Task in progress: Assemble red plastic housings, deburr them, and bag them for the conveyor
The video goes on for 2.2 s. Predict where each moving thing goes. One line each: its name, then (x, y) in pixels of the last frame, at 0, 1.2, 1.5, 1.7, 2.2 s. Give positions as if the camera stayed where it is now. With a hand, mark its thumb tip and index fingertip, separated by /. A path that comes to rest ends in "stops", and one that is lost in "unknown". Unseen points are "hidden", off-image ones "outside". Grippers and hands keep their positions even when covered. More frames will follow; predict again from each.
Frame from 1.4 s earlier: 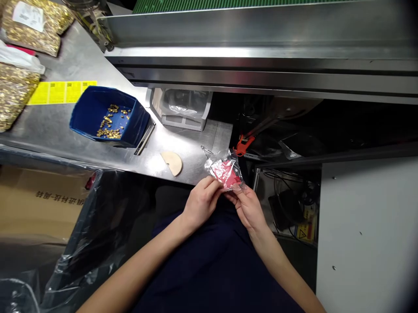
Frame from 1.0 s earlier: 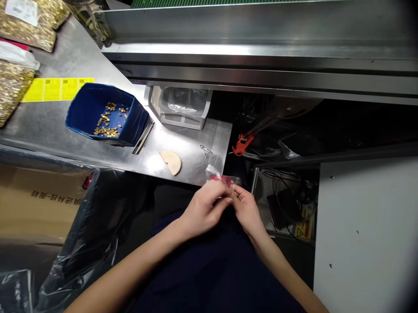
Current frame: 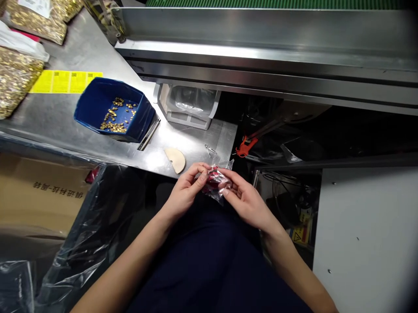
red housing in clear plastic bag: (215, 180) (206, 206) (209, 203) (205, 203) (202, 201)
left hand: (208, 175)/(211, 179) (215, 188)/(219, 185) (203, 225)/(208, 183) (199, 194)/(206, 189) (194, 181)/(211, 193)
right hand: (224, 191)/(216, 172) (218, 200)/(220, 202) (220, 194)/(222, 201) (218, 199)/(218, 203) (209, 216)/(208, 208)

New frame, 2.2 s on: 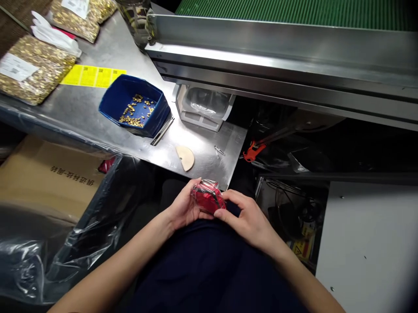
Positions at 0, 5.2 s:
left hand: (201, 179)/(217, 192) (201, 146)/(196, 145)
right hand: (216, 213)/(215, 205) (226, 197)/(227, 190)

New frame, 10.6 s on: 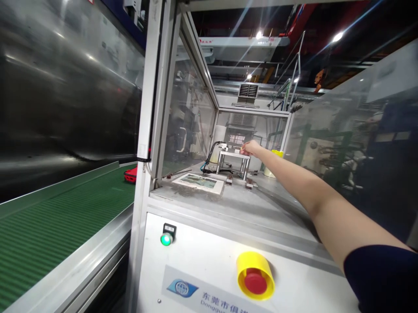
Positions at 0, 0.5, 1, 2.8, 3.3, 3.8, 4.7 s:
right hand: (238, 146)/(240, 146) (240, 147)/(242, 148) (357, 221)/(336, 207) (110, 191)/(120, 182) unknown

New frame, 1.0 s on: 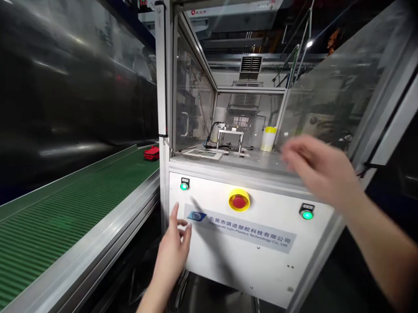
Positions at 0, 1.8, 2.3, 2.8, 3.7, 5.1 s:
red housing with black trim: (152, 153) (152, 158) outside hidden hidden hidden
right hand: (281, 156)/(276, 152) (136, 166)/(142, 159) outside unknown

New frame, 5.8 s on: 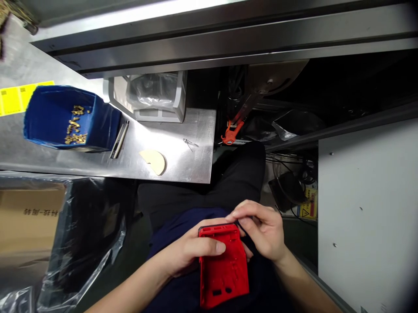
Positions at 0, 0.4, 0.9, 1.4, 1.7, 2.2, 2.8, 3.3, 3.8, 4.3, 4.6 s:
red housing with black trim: (223, 264) (224, 267) (226, 272) (226, 272) (231, 271) (232, 281) (230, 285) (231, 284) (228, 280) (226, 276) (219, 265)
left hand: (226, 252)/(244, 237) (227, 254)/(245, 239) (232, 261)/(251, 248) (232, 262)/(251, 246) (224, 273)/(253, 235) (248, 304)/(246, 288) outside/(240, 305) (253, 311)/(241, 300) (247, 299)/(240, 285) (242, 294)/(243, 278) (213, 257)/(244, 228)
right hand: (244, 217)/(236, 217) (241, 216)/(238, 219) (237, 229)/(239, 234) (239, 232)/(240, 235) (241, 210)/(242, 211) (217, 238)/(225, 240) (214, 242)/(213, 243) (218, 243)/(216, 243) (213, 242)/(219, 240) (215, 219)/(220, 220) (231, 186)/(218, 182)

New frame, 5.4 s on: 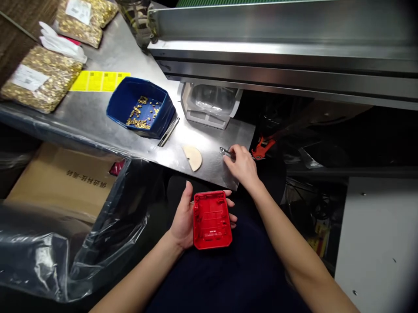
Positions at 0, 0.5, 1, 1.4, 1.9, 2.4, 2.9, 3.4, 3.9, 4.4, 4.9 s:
red housing with black trim: (212, 220) (220, 223) (222, 219) (224, 223) (227, 225) (228, 226) (228, 230) (228, 230) (226, 230) (208, 213) (225, 197)
small metal nail clipper: (226, 152) (232, 193) (222, 208) (223, 210) (241, 176) (229, 209) (224, 209) (223, 209) (232, 165) (223, 162) (223, 162)
left hand: (190, 183)/(230, 193) (218, 223)/(231, 201) (230, 222)/(237, 201) (231, 228)/(236, 200) (227, 222)/(234, 200) (237, 223)/(241, 213) (236, 225)/(237, 219) (236, 225)/(236, 220) (227, 221)/(238, 207) (191, 188)/(223, 193) (204, 187)/(217, 180)
right hand: (226, 156)/(229, 153) (235, 201)/(231, 188) (229, 219)/(222, 209) (230, 219)/(223, 214) (242, 186)/(241, 178) (244, 216)/(233, 203) (239, 216)/(228, 205) (240, 217)/(225, 205) (230, 171)/(232, 165) (236, 176)/(235, 172) (240, 206)/(232, 210)

